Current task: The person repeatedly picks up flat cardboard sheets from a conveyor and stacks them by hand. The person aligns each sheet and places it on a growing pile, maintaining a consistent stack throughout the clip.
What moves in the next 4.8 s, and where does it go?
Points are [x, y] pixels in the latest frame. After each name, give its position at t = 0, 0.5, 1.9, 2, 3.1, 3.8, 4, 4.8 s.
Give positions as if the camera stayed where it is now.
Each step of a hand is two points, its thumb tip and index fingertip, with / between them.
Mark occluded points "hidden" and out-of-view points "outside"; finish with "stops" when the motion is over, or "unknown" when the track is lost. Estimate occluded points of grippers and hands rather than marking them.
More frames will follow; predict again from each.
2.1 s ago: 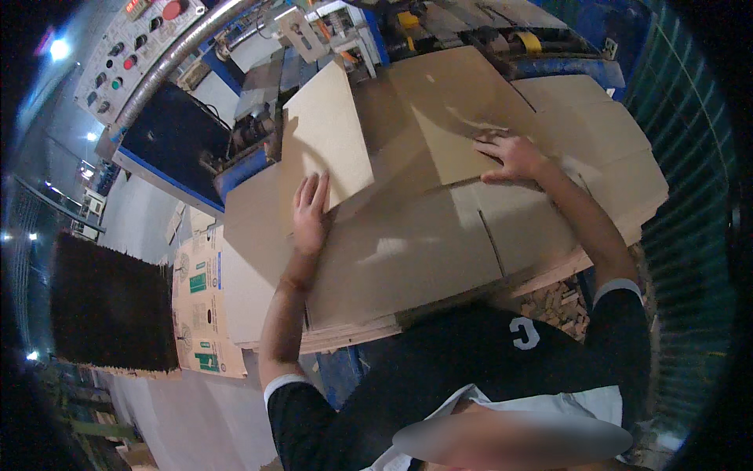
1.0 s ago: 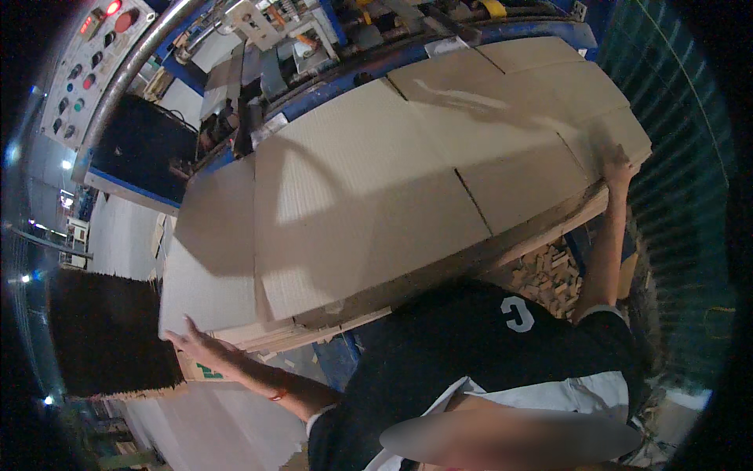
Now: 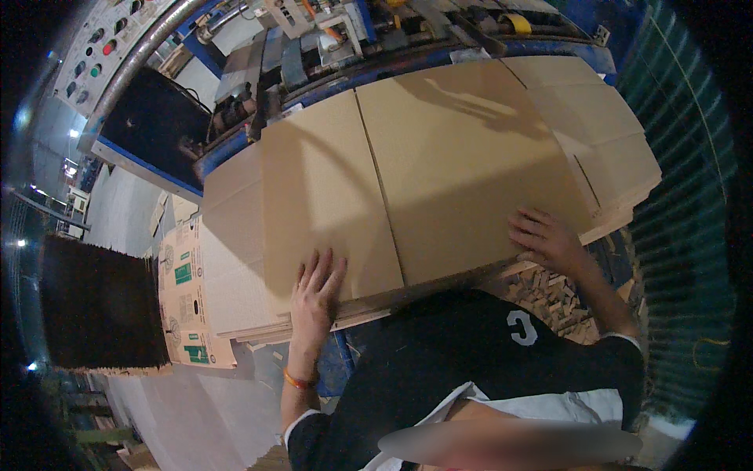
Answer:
brown cardboard box blank: [418, 183] [384, 100] hidden hidden hidden hidden hidden hidden
brown cardboard box blank: hidden [424, 212] [434, 178] [432, 178] [399, 151] [350, 51] hidden hidden
brown cardboard box blank: hidden hidden hidden hidden [432, 256] [432, 256] [387, 200] [406, 189]
left hand: [332, 285]/[341, 255] [313, 177]/[310, 145] [190, 300]/[185, 294] [189, 300]/[186, 293] [313, 247]/[322, 211] [245, 235]/[206, 239] [252, 303]/[232, 332] [193, 302]/[187, 299]
right hand: [521, 256]/[512, 232] [476, 155]/[467, 121] [653, 150]/[658, 149] [653, 146]/[657, 144] [511, 209]/[499, 172] [560, 150]/[567, 123] [614, 183]/[625, 170] [655, 163]/[657, 149]

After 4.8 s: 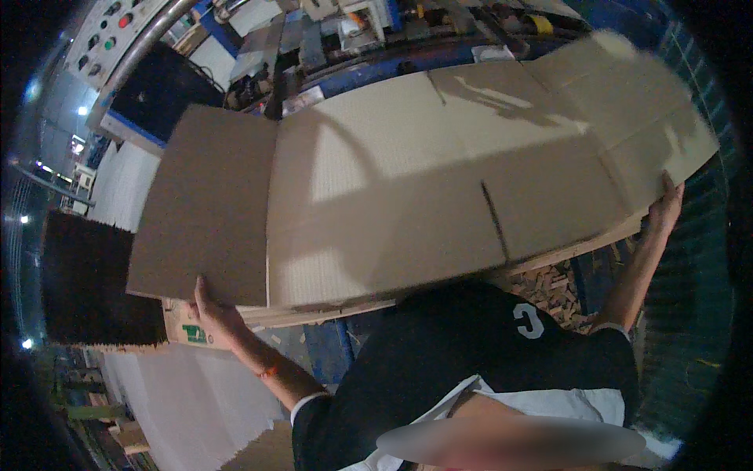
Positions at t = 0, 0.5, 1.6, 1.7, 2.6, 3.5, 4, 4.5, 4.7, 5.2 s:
brown cardboard box blank: [429, 183] [431, 187] [437, 19] [437, 19] hidden hidden hidden hidden hidden hidden
brown cardboard box blank: hidden hidden [439, 168] [439, 168] [438, 179] [419, 156] [398, 83] [381, 22] hidden hidden
brown cardboard box blank: hidden hidden hidden hidden hidden hidden [430, 188] [430, 188] [427, 183] [417, 179]
left hand: [198, 283]/[192, 279] [352, 280]/[368, 251] [282, 173]/[241, 150] [238, 223]/[198, 217] [204, 299]/[201, 295] [327, 253]/[341, 228] [309, 150]/[311, 121] [215, 283]/[209, 281] [244, 296]/[230, 309] [196, 285]/[179, 291]
right hand: [666, 180]/[669, 166] [537, 271]/[525, 250] [549, 140]/[562, 110] [594, 164]/[621, 149] [671, 147]/[675, 134] [540, 222]/[531, 187] [503, 127]/[498, 100] [614, 181]/[635, 169] [620, 189]/[636, 190] [634, 179]/[644, 178]

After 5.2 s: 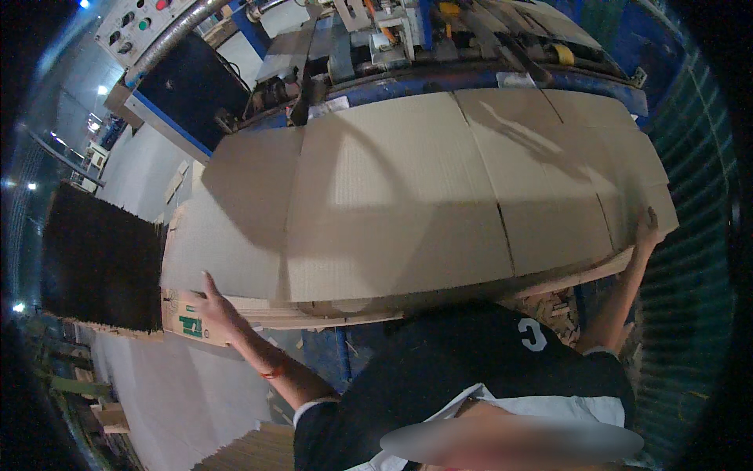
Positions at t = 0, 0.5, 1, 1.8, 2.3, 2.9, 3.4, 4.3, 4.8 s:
brown cardboard box blank: [435, 194] [442, 202] [450, 200] [433, 103] [457, 35] hidden hidden hidden hidden
brown cardboard box blank: hidden hidden hidden [467, 201] [467, 201] [462, 195] [448, 210] [446, 185] [439, 181]
left hand: [204, 276]/[185, 279] [214, 286]/[205, 273] [350, 292]/[372, 265] [337, 143]/[336, 119] [265, 227]/[237, 217] [208, 292]/[207, 287] [267, 296]/[260, 281] [324, 229]/[298, 195] [325, 228]/[297, 188]
right hand: [642, 209]/[651, 208] [671, 220]/[679, 208] [551, 283]/[539, 270] [509, 148]/[507, 119] [619, 209]/[645, 213] [655, 206]/[664, 209] [591, 282]/[597, 266] [571, 137]/[571, 144] [560, 135]/[566, 127]

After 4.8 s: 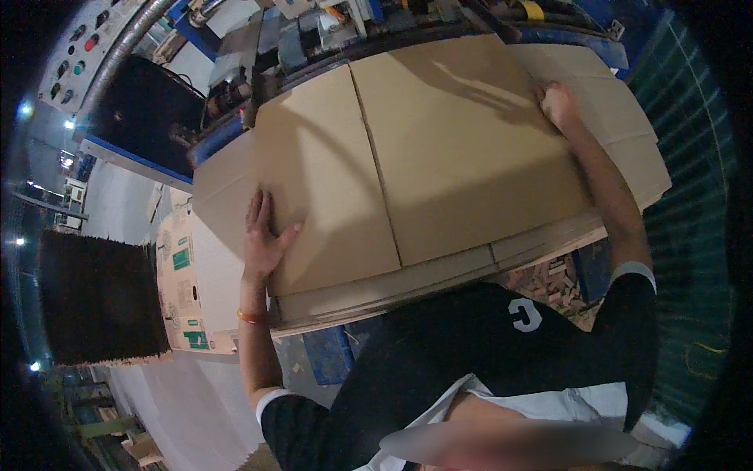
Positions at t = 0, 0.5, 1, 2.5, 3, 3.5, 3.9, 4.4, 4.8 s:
brown cardboard box blank: [412, 159] [407, 134] [370, 50] hidden hidden hidden hidden hidden hidden
brown cardboard box blank: hidden hidden [417, 185] [422, 190] [410, 149] [389, 68] [401, 3] hidden hidden
brown cardboard box blank: hidden hidden hidden hidden hidden [444, 168] [444, 168] [450, 171] [440, 183]
left hand: [300, 229]/[265, 193] [330, 247]/[307, 199] [296, 146]/[252, 120] [316, 289]/[320, 265] [315, 251]/[325, 224] [294, 135]/[279, 103] [248, 242]/[223, 238] [206, 286]/[199, 285] [202, 302]/[205, 297]
right hand: [537, 95]/[542, 86] [547, 200]/[541, 145] [530, 114]/[529, 88] [545, 258]/[535, 243] [525, 224]/[509, 183] [469, 109]/[467, 77] [607, 163]/[636, 167] [650, 175]/[658, 178] [664, 168]/[669, 156]

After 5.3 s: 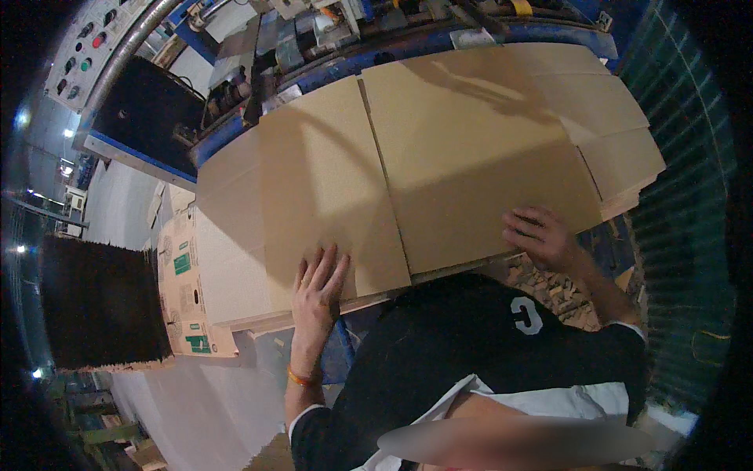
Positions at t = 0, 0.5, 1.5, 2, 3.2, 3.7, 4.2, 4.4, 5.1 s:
brown cardboard box blank: [418, 171] [415, 163] [390, 17] hidden hidden hidden hidden hidden hidden
brown cardboard box blank: hidden hidden [426, 156] [439, 149] [407, 163] [395, 130] [372, 75] [375, 42] hidden
brown cardboard box blank: hidden hidden hidden hidden hidden hidden [420, 181] [420, 181] [438, 159]
left hand: [331, 283]/[342, 256] [320, 278]/[341, 245] [248, 198]/[213, 182] [229, 274]/[205, 268] [312, 281]/[322, 249] [308, 250]/[315, 219] [279, 149]/[273, 121] [271, 158]/[240, 137] [213, 276]/[194, 281]
right hand: [522, 242]/[511, 234] [535, 245]/[524, 217] [556, 125]/[576, 101] [624, 157]/[636, 160] [540, 236]/[525, 207] [538, 181]/[525, 141] [489, 101]/[487, 76] [493, 108]/[494, 79] [618, 145]/[625, 140]

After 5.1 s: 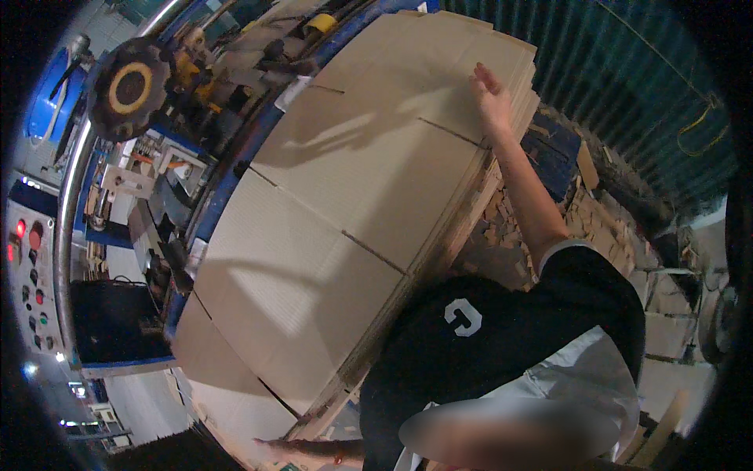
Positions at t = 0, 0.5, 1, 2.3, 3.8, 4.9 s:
brown cardboard box blank: [329, 224] [303, 248] [323, 254] [232, 175] hidden hidden
brown cardboard box blank: hidden hidden hidden [330, 239] [332, 244] [211, 174]
left hand: [245, 418]/[235, 430] [212, 449]/[202, 456] [297, 409]/[278, 400] [221, 288]/[194, 279] [317, 391]/[297, 372] [223, 311]/[186, 308]
right hand: [474, 73]/[479, 62] [501, 54]/[512, 47] [473, 228]/[448, 223] [315, 168]/[296, 152] [467, 230]/[443, 232] [379, 100]/[358, 82]

